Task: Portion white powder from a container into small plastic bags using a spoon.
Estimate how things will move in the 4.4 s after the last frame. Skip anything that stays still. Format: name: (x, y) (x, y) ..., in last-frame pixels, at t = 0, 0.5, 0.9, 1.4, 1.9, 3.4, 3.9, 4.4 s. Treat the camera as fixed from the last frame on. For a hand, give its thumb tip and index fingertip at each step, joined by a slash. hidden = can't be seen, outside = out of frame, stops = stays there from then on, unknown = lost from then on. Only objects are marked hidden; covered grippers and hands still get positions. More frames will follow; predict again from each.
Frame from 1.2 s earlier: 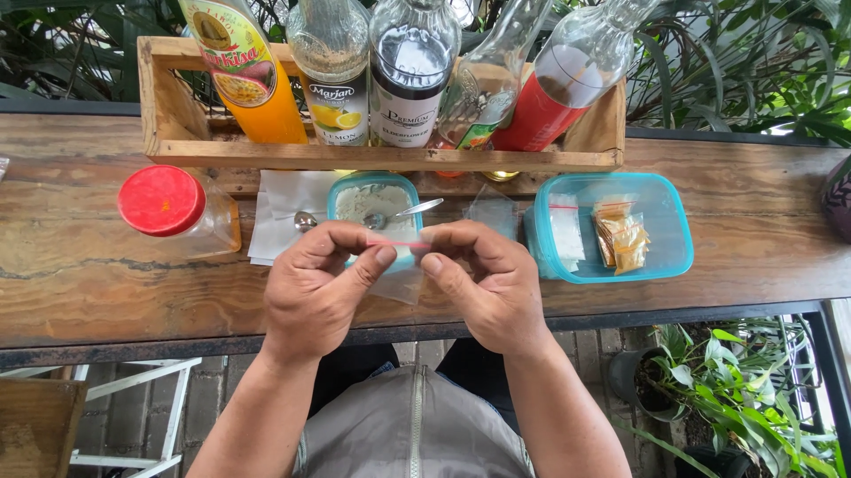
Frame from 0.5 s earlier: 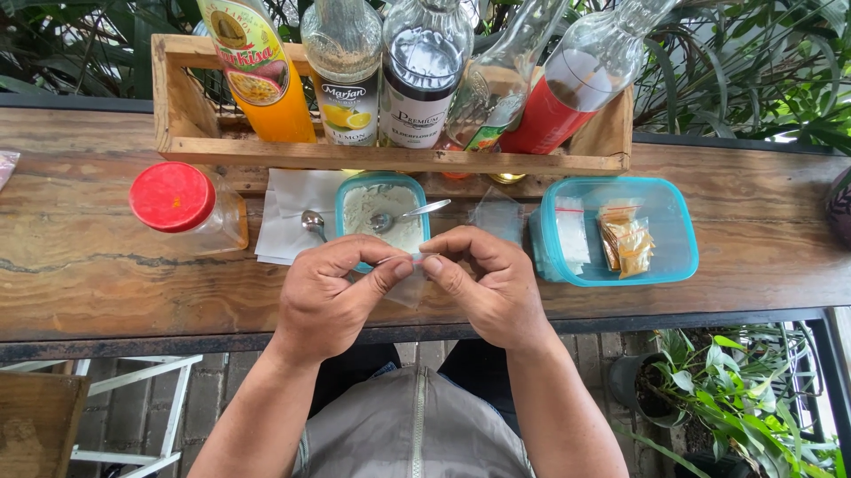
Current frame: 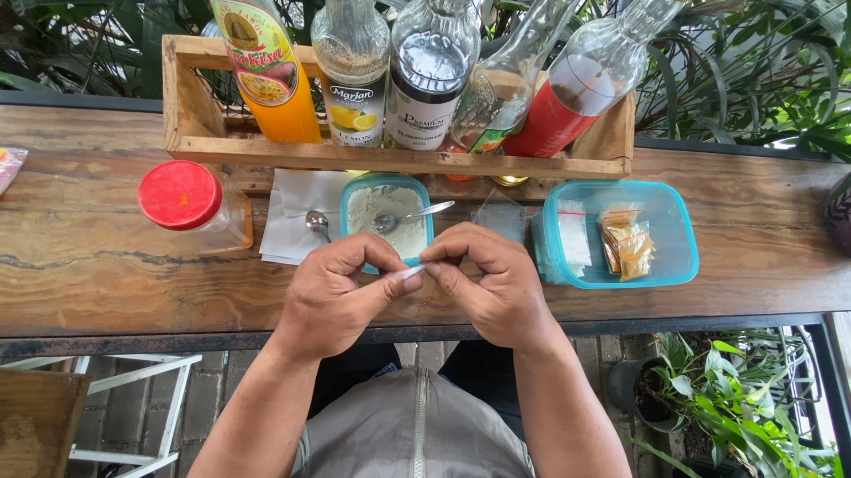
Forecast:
small clear zip bag with red seal line: (411, 279) (408, 283) (412, 277) (400, 281) (402, 275) (398, 273) (396, 272) (398, 259)
left hand: (418, 276)/(409, 275) (414, 260)/(424, 266) (419, 271)/(412, 270) (420, 277)/(399, 276) (410, 270)/(408, 268) (417, 282)/(419, 242) (417, 299)/(422, 243) (418, 279)/(406, 230)
right hand: (428, 261)/(421, 256) (425, 262)/(415, 261) (434, 259)/(425, 246) (418, 283)/(408, 273) (431, 270)/(424, 270) (424, 290)/(412, 291) (413, 282)/(403, 280) (402, 267)/(388, 278)

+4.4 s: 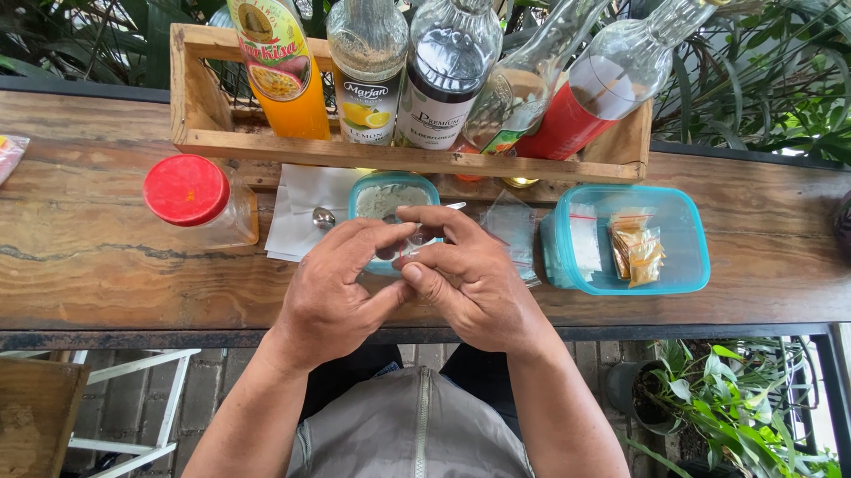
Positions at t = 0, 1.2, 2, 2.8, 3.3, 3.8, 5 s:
small clear zip bag with red seal line: (406, 255) (362, 225) (362, 227) stops
metal teaspoon for powder: (428, 214) (429, 223) (423, 225) (437, 226) (427, 228) (423, 230) (458, 219)
left hand: (425, 276)/(415, 225) (386, 236)/(376, 193) (384, 240)/(376, 199) (388, 243)/(378, 200) stops
right hand: (410, 263)/(396, 274) (444, 213)/(448, 231) (434, 217)/(440, 237) (479, 213)/(477, 233) (463, 218)/(466, 239) (457, 219)/(460, 240) (507, 204)/(504, 221)

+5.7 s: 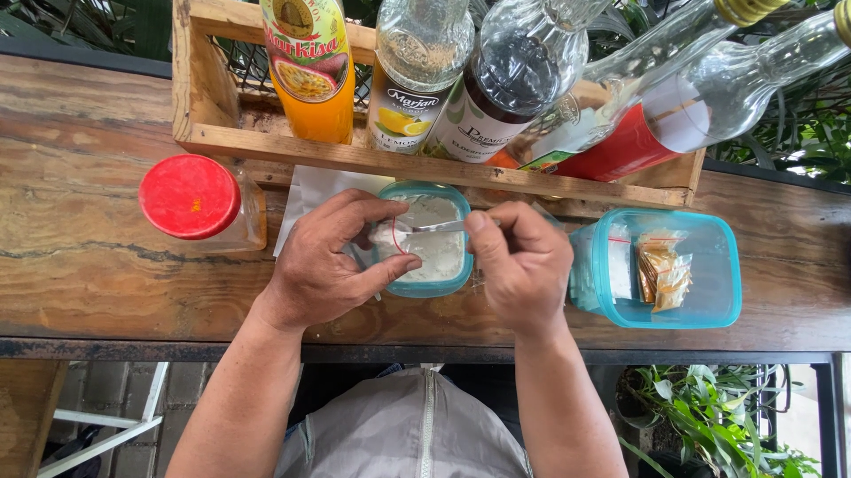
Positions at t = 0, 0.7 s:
right hand: (471, 210)/(468, 238) (492, 238)/(490, 246)

